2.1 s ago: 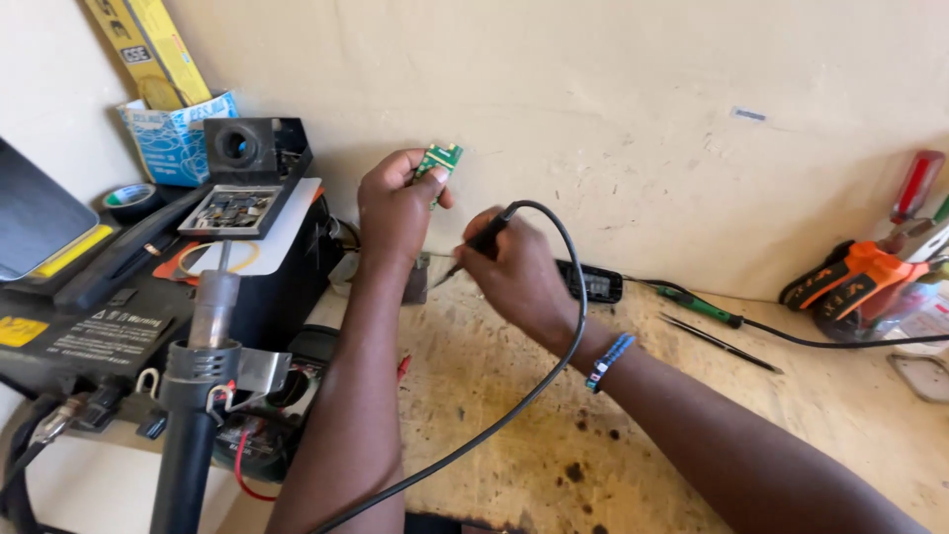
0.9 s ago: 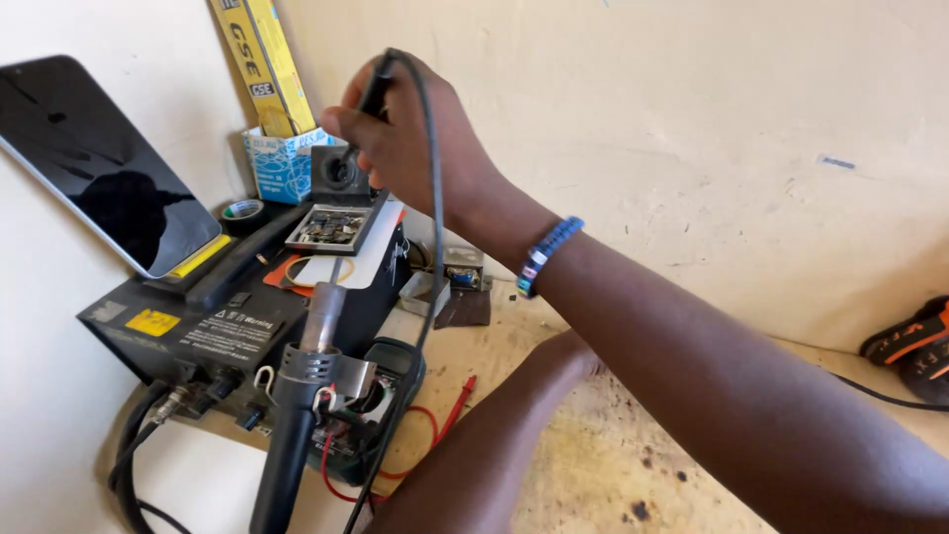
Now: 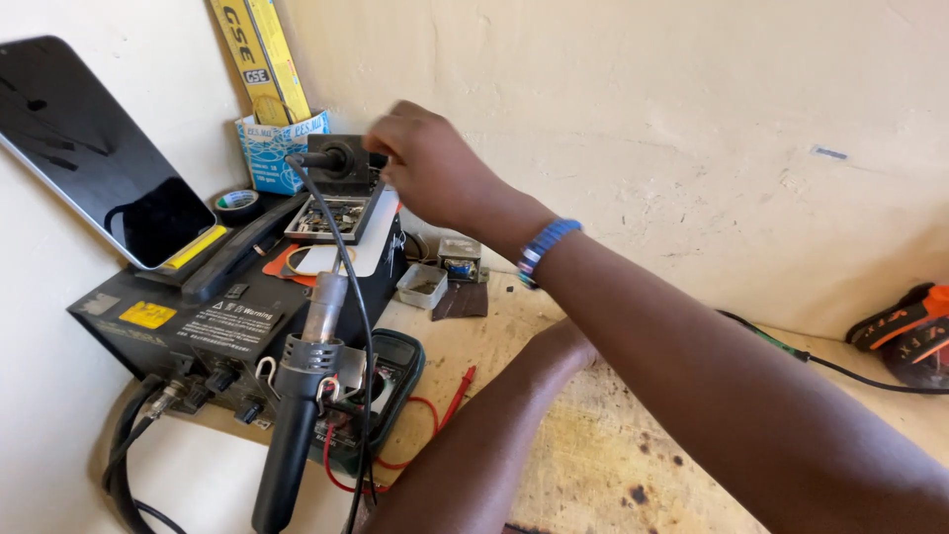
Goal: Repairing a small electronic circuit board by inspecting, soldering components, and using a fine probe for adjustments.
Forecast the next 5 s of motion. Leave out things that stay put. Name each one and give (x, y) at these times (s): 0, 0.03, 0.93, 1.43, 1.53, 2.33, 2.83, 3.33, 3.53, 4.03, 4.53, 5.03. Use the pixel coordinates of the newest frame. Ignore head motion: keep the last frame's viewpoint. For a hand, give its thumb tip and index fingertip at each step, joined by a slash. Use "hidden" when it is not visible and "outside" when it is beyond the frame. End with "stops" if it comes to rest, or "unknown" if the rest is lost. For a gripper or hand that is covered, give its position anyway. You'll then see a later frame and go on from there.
metal transformer block: (460, 260) (460, 260) (460, 260) (481, 239) (485, 235) (506, 247) (545, 265) (573, 292) (582, 301) (597, 320) (605, 329) (605, 329)
left hand: (646, 348)/(646, 332) (647, 349)/(647, 332) (630, 376)/(614, 353) (501, 217)/(487, 216) (495, 229)/(463, 222) (502, 252)/(489, 230) (553, 271)/(530, 240) (582, 306)/(570, 259) (592, 333)/(591, 275) (597, 370)/(606, 306) (616, 262)/(607, 258) (678, 232)/(669, 232)
right hand: (398, 171)/(380, 162) (408, 174)/(392, 162) (653, 308)/(644, 300) (612, 376)/(608, 324) (611, 379)/(606, 331) (608, 373)/(598, 333) (636, 367)/(605, 345) (625, 386)/(625, 350) (626, 385)/(631, 350) (625, 383)/(628, 349) (617, 332)/(629, 330) (634, 295)/(645, 318)

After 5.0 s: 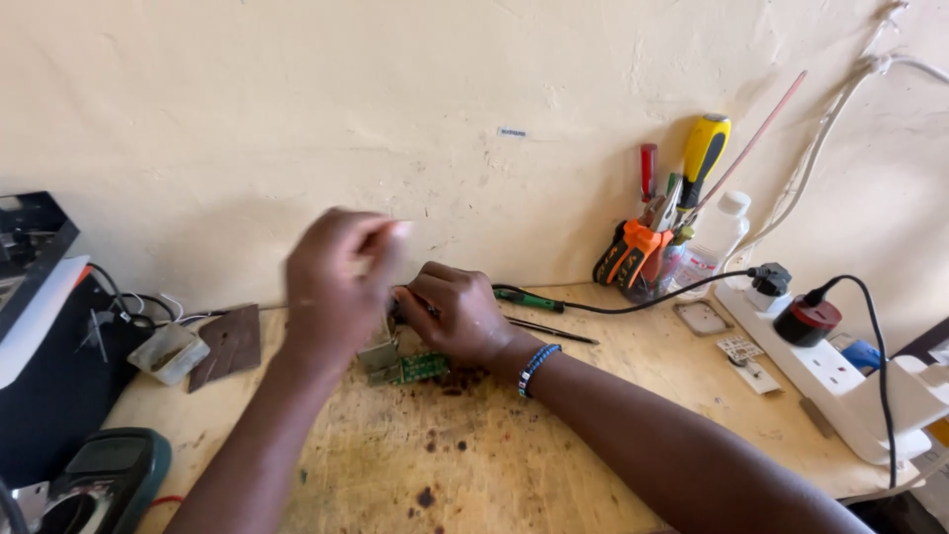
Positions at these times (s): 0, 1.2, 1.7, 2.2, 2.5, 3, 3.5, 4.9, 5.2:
metal tweezers: (552, 331) (316, 239) (384, 224) (386, 236) (397, 227) (406, 229) (431, 207) (440, 224) (439, 226)
small translucent plastic container: (169, 355) (169, 355) (169, 355) (255, 327) (304, 312) (317, 298) (374, 257) (387, 258) (389, 262)
left hand: (400, 226)/(395, 226) (299, 214)/(297, 206) (311, 230)/(302, 262) (242, 341)/(207, 320) (322, 306)/(314, 266) (327, 340)/(326, 291) (406, 287)/(381, 228) (402, 285)/(388, 237) (415, 286)/(392, 245)
right hand: (400, 292)/(419, 310) (400, 244)/(409, 268) (393, 244)/(389, 237) (392, 244)/(388, 240) (400, 240)/(394, 234) (407, 237)/(397, 232) (426, 229)/(419, 218) (416, 240)/(419, 226) (417, 242)/(419, 229)

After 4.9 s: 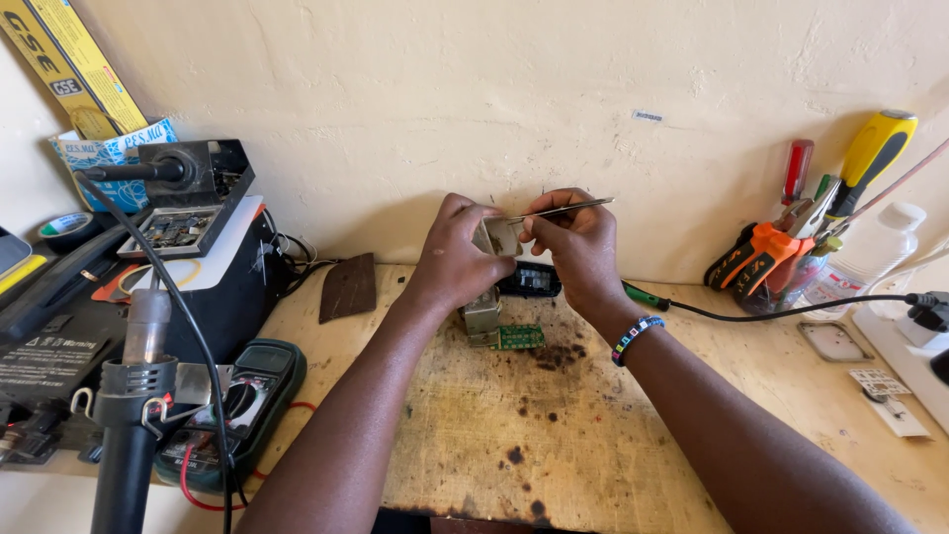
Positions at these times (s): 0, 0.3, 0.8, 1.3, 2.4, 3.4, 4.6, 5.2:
metal tweezers: (558, 211) (557, 212) (550, 220) (553, 216) (553, 217) (589, 199) (575, 207) (568, 209)
left hand: (509, 265)/(500, 219) (521, 268)/(503, 226) (524, 273)/(511, 232) (528, 270)/(511, 231) (530, 268)/(504, 225) (518, 247)/(497, 204) (493, 263)/(498, 210) (485, 266)/(498, 216)
right hand: (528, 224)/(533, 212) (529, 226)/(532, 214) (521, 233)/(527, 222) (522, 234)/(528, 220) (522, 231)/(529, 218) (581, 203)/(577, 196) (550, 217)/(549, 206) (534, 216)/(533, 210)

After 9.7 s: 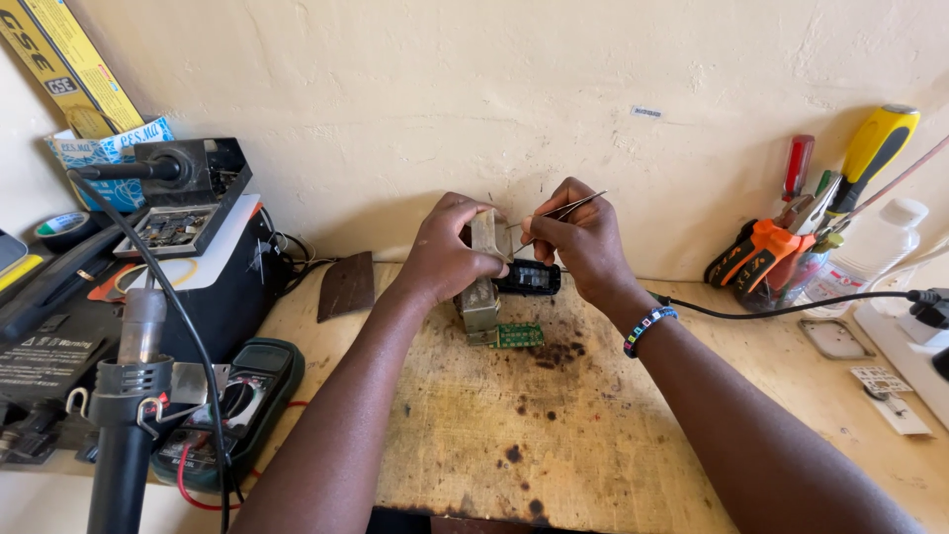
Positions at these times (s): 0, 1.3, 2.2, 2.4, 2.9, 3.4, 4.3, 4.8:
metal tweezers: (559, 214) (559, 212) (557, 209) (561, 214) (553, 249) (551, 243) (557, 319) (554, 317)
small translucent plastic container: (492, 234) (484, 237) (337, 266) stops
left hand: (497, 263)/(499, 212) (493, 270)/(499, 213) (483, 289)/(484, 253) (500, 285)/(498, 265) (494, 244)/(491, 241) (474, 232)/(477, 231) (495, 253)/(497, 252) (495, 253)/(498, 252)
right hand: (526, 222)/(538, 217) (524, 221)/(538, 219) (531, 226)/(532, 214) (536, 232)/(533, 219) (586, 248)/(536, 243) (570, 244)/(552, 235) (553, 321)/(549, 314) (543, 318)/(538, 313)

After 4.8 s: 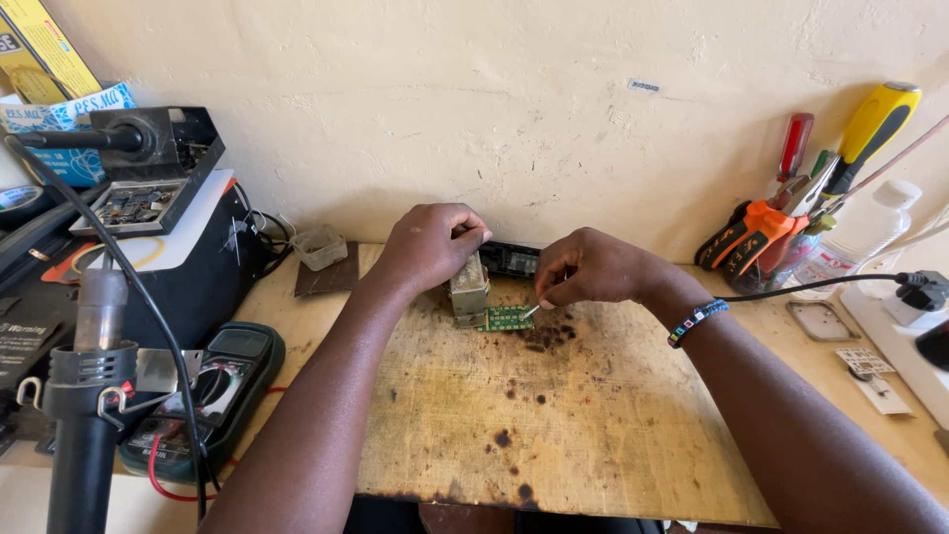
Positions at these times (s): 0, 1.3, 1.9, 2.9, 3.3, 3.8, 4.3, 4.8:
metal tweezers: (546, 300) (542, 304) (539, 304) (542, 309) (542, 309) (557, 256) (498, 207) (436, 199)
left hand: (486, 234)/(488, 233) (486, 231)/(488, 232) (485, 232)/(489, 230) (487, 233)/(489, 233) (485, 233)/(489, 232) (484, 218)/(487, 214) (487, 196)/(499, 198) (442, 196)/(448, 205)
right hand: (535, 301)/(529, 295) (541, 305)/(531, 305) (543, 303)/(536, 301) (545, 305)/(534, 303) (550, 304)/(538, 302) (549, 249)/(532, 241) (492, 210)/(492, 190) (433, 207)/(425, 186)

